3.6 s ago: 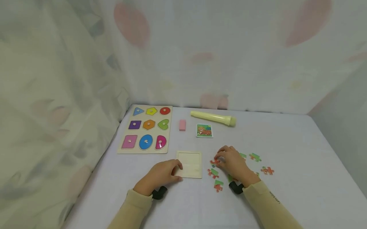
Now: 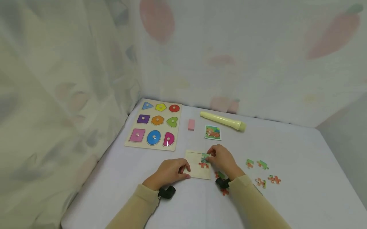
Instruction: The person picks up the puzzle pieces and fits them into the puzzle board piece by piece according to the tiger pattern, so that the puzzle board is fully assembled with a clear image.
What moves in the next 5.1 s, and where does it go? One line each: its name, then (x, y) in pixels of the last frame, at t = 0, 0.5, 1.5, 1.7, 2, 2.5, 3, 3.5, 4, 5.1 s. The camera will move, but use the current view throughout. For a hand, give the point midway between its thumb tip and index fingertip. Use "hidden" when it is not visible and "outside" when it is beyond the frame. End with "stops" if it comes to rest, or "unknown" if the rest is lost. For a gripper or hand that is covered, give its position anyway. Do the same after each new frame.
orange jigsaw piece with green edge: (219, 174) (219, 174) (219, 174) (220, 175) (222, 169) (203, 155) (204, 158) (200, 168) stops
green and orange corner jigsaw piece: (250, 163) (250, 163) (250, 163) (250, 163) (250, 163) (250, 163) (250, 163) (250, 163) (250, 163) (194, 156)
right hand: (202, 159) (204, 166) (215, 169) (218, 179) (218, 172) (202, 154) (200, 154) (197, 171) (208, 172) (192, 159)

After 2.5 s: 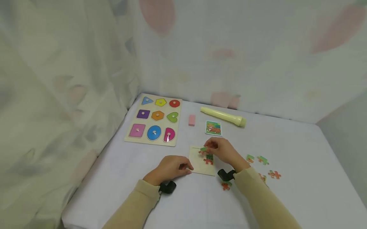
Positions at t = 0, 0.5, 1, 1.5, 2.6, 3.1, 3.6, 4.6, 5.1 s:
orange jigsaw piece with green edge: (204, 151) (205, 154) (201, 164) stops
green and orange corner jigsaw piece: (250, 158) (250, 158) (250, 158) (250, 158) (195, 152) stops
mostly green jigsaw piece: (263, 160) (263, 160) (263, 160) (263, 160) (263, 160) (263, 160) (242, 157) (203, 152) (203, 151)
right hand: (203, 150) (201, 150) (198, 167) (210, 168) (192, 155) unknown

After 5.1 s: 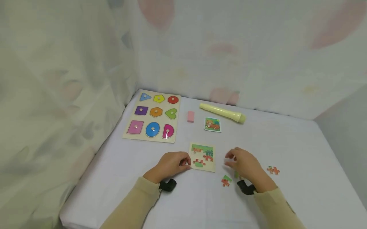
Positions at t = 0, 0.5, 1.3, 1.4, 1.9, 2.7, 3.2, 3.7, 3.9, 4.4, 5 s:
red-orange and green corner jigsaw piece: (226, 181) (221, 180) (217, 155) (215, 159) (209, 166) (208, 163) (207, 163) (208, 163) (207, 163) (211, 164) (211, 164)
green and yellow corner jigsaw piece: (237, 175) (237, 175) (237, 175) (237, 175) (237, 175) (237, 175) (237, 175) (237, 175) (237, 175) (237, 175) (227, 167)
right hand: (219, 163) (219, 179) (211, 155) (210, 158) (204, 169) (204, 170) (205, 173) (206, 172) (206, 172) (226, 170) (221, 167)

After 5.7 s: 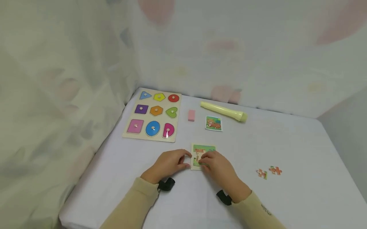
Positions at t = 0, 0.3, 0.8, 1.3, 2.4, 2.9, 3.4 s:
tiger-striped jigsaw piece: (262, 174) (262, 174) (262, 174) (261, 174) (199, 156) stops
right hand: (196, 166) (196, 173) (197, 173) (255, 176) (194, 156) (193, 163) unknown

